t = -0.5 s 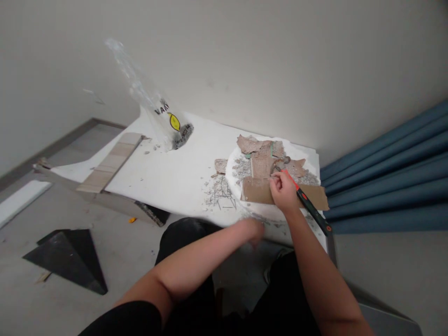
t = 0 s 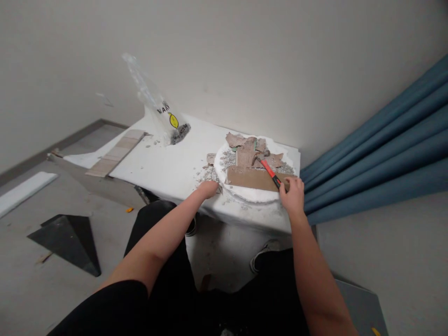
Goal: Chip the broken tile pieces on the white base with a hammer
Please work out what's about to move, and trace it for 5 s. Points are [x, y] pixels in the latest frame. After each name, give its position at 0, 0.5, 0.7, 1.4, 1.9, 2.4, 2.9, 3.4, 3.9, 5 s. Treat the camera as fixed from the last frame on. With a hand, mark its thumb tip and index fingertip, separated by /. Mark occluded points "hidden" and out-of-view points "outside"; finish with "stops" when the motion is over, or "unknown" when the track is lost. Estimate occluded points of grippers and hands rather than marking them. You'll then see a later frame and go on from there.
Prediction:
red and black claw hammer: [273, 175] [273, 179] [272, 178] [274, 180] [274, 180] [274, 182] [273, 175] [252, 184] stops
left hand: [217, 192]/[216, 190] [207, 194]/[208, 191] [214, 189]/[214, 190] [230, 168]/[225, 174] [232, 169]/[227, 174] [232, 169]/[227, 174] [233, 170]/[228, 175] stops
right hand: [284, 184]/[283, 180] [283, 189]/[284, 183] [277, 192]/[280, 186] [279, 182]/[280, 179] [280, 180]/[281, 175] [276, 184]/[278, 182] [273, 179]/[273, 181] [252, 188]/[250, 183] stops

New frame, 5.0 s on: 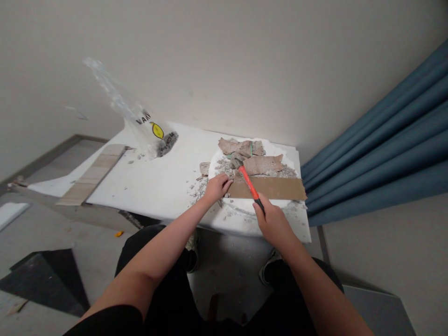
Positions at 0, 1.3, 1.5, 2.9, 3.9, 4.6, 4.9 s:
left hand: [232, 182]/[229, 186] [204, 195]/[202, 194] [216, 202]/[215, 203] [232, 178]/[228, 184] stops

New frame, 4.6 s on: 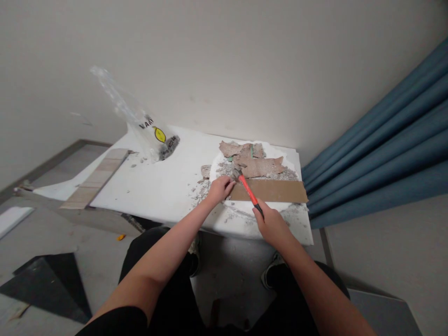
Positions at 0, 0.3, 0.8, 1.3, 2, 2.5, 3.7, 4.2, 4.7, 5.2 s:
red and black claw hammer: [252, 197] [252, 198] [253, 198] [254, 199] [264, 196] [265, 197] [265, 196] [258, 196] stops
left hand: [235, 183]/[230, 189] [235, 184]/[231, 189] [233, 186]/[231, 189] [211, 187]/[211, 187] [206, 186]/[205, 185] [232, 177]/[231, 178] [236, 182]/[234, 183] [236, 185]/[232, 175] [236, 185]/[232, 176] [225, 184]/[224, 171]
right hand: [256, 209]/[253, 202] [257, 211]/[253, 204] [256, 212]/[253, 204] [256, 212]/[253, 206] [265, 208]/[264, 202] [266, 207]/[265, 202] [267, 207]/[264, 204] [260, 208]/[257, 199] stops

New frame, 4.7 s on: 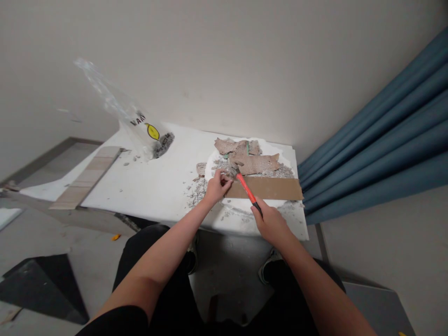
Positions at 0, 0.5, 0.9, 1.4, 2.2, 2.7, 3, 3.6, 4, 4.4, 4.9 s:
red and black claw hammer: [251, 195] [252, 194] [248, 196] [247, 198] [256, 197] stops
left hand: [231, 182]/[228, 173] [220, 181]/[220, 168] [225, 184]/[227, 180] [214, 181]/[219, 173] [204, 208]/[199, 204] [204, 190]/[204, 188] [209, 201]/[205, 198] [209, 198]/[207, 195] [228, 187]/[228, 187] [237, 183]/[236, 184] [233, 179]/[230, 184]

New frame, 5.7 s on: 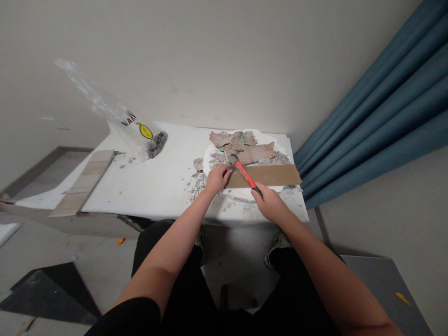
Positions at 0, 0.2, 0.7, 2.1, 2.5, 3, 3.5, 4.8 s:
red and black claw hammer: [250, 181] [252, 178] [251, 181] [249, 183] [249, 182] [248, 185] [250, 184] [264, 179]
left hand: [231, 170]/[230, 175] [231, 171]/[230, 175] [232, 172]/[230, 176] [231, 172]/[230, 176] [232, 172]/[230, 177] [231, 175]/[229, 178] [208, 169]/[209, 165] [203, 178]/[203, 175]
right hand: [253, 190]/[249, 186] [252, 189]/[249, 183] [252, 192]/[250, 186] [251, 193]/[250, 188] [251, 193]/[249, 186] [251, 196]/[249, 190] [251, 196]/[250, 191] [266, 189]/[263, 185]

